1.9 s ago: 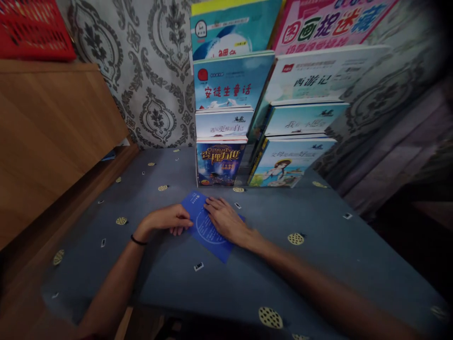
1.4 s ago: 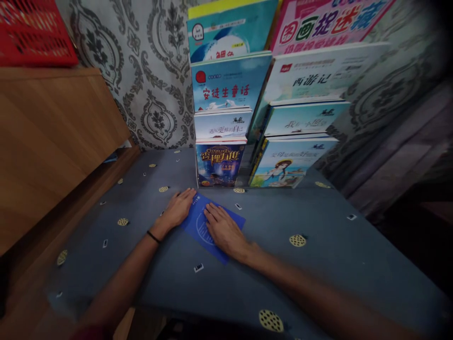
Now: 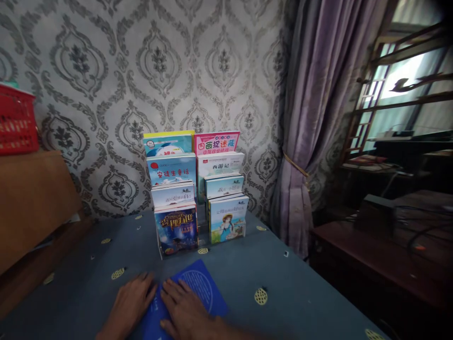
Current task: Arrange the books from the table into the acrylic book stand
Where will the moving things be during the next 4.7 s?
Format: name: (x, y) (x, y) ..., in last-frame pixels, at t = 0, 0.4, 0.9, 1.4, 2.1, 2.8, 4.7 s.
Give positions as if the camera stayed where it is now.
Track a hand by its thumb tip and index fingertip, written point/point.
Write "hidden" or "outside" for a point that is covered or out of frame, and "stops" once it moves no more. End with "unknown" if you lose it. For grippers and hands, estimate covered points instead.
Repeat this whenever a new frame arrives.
blue notice booklet: (180, 307) (177, 299) (177, 296) (178, 310) (182, 304) (180, 307) (186, 302)
left hand: (151, 286)/(154, 278) (151, 286)/(154, 279) (191, 296)/(197, 273) (157, 305)/(160, 282) (152, 304)/(158, 284) (162, 308)/(155, 289) unknown
right hand: (157, 328)/(156, 292) (190, 295)/(189, 267) (195, 291)/(190, 267) (191, 287)/(190, 267) outside outside/(211, 312) (212, 295)/(200, 276)

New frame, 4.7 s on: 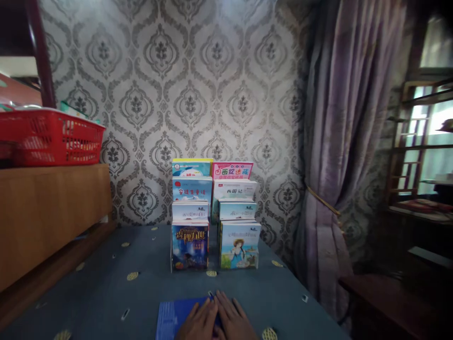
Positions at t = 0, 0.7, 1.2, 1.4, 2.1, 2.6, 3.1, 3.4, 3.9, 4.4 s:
blue notice booklet: (190, 321) (186, 339) (192, 334) stops
right hand: (217, 322)/(207, 297) (205, 326)/(202, 303) outside outside outside outside outside outside (212, 327)/(207, 299) outside/(214, 311)

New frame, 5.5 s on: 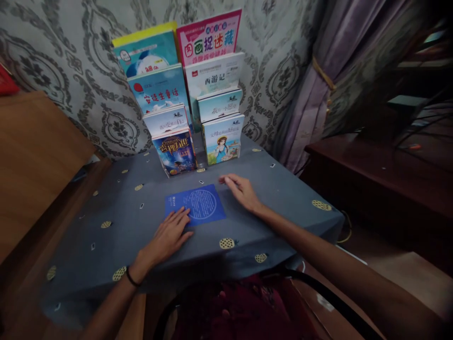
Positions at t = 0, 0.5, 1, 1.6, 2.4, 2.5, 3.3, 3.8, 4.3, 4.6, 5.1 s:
blue notice booklet: (194, 206) (193, 207) (196, 211) (184, 191) (188, 196) (189, 200) (182, 187) (170, 203) (173, 205) (177, 209) (173, 187)
left hand: (193, 229)/(194, 220) (185, 234)/(190, 217) (173, 227)/(174, 212) (172, 207)/(170, 200) (176, 224)/(170, 228) (175, 227)/(168, 231) (148, 190)/(150, 190) (157, 194)/(160, 191) (160, 197)/(165, 193) (162, 200)/(168, 199) (161, 182)/(164, 188)
right hand: (225, 178)/(217, 179) (204, 205)/(197, 199) (194, 196)/(195, 192) (192, 180)/(197, 179) (198, 166)/(202, 166) (199, 163)/(202, 164) (202, 177)/(199, 178) (191, 223)/(180, 212) (181, 174)/(185, 179) (181, 170)/(187, 177) (182, 167)/(192, 174)

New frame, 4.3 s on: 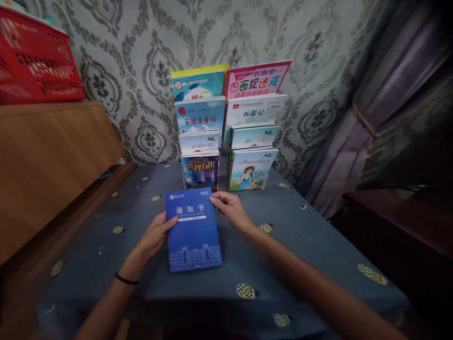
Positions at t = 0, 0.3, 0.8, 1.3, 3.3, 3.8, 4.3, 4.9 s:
blue notice booklet: (193, 229) (195, 234) (195, 208) (201, 159) (201, 171) (201, 172) (203, 177) (201, 171)
left hand: (182, 217)/(185, 213) (183, 221)/(187, 220) (185, 201)/(184, 206) (185, 158)/(188, 162) unknown
right hand: (208, 198)/(209, 203) (208, 193)/(211, 202) (210, 191)/(216, 198) (220, 156)/(221, 163) (215, 172)/(212, 174) (216, 174)/(211, 174) (217, 177)/(217, 180) (219, 170)/(217, 171)

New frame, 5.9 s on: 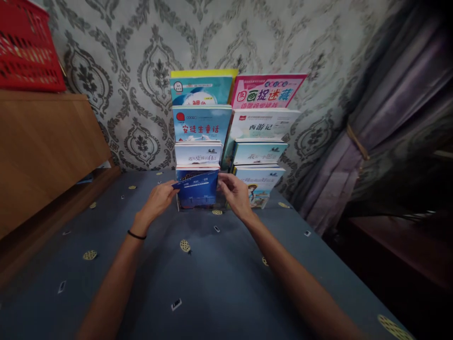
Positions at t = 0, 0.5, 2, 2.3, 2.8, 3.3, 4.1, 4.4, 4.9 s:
left hand: (178, 190)/(174, 199) (177, 188)/(180, 190) (179, 189)/(179, 188) (180, 189)/(178, 186) (181, 189)/(179, 188) (181, 190)/(179, 188) (182, 190)/(179, 189) (179, 188)/(175, 188) (181, 189)/(186, 184)
right hand: (219, 182)/(216, 177) (216, 185)/(217, 188) (216, 189)/(217, 193) (216, 188)/(217, 193) (215, 188)/(218, 192) (216, 188)/(217, 192) (219, 184)/(220, 192) (209, 193)/(207, 197) (207, 195)/(202, 190)

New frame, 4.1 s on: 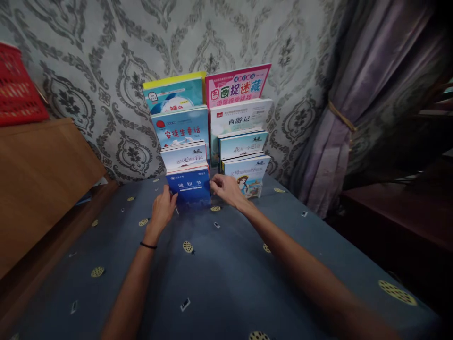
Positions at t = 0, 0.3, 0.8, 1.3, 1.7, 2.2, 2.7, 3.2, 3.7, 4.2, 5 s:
blue notice booklet: (190, 190) (190, 191) (190, 191) (190, 192) (190, 192) (191, 192) (211, 157) (278, 113) (263, 128) (255, 137) (247, 143)
left hand: (176, 194)/(174, 193) (172, 193)/(169, 193) (174, 193)/(178, 188) (170, 187)/(166, 183) (172, 190)/(169, 192) (176, 190)/(177, 193) (164, 179)/(166, 175) (179, 183)/(181, 172) stops
right hand: (210, 182)/(212, 189) (201, 192)/(200, 196) (200, 194)/(195, 190) (205, 183)/(211, 187) (205, 184)/(209, 183) (203, 183)/(207, 185) (231, 154)/(230, 157) (305, 118)/(299, 122) (291, 126)/(282, 121) (278, 132)/(271, 128) (266, 136)/(261, 135)

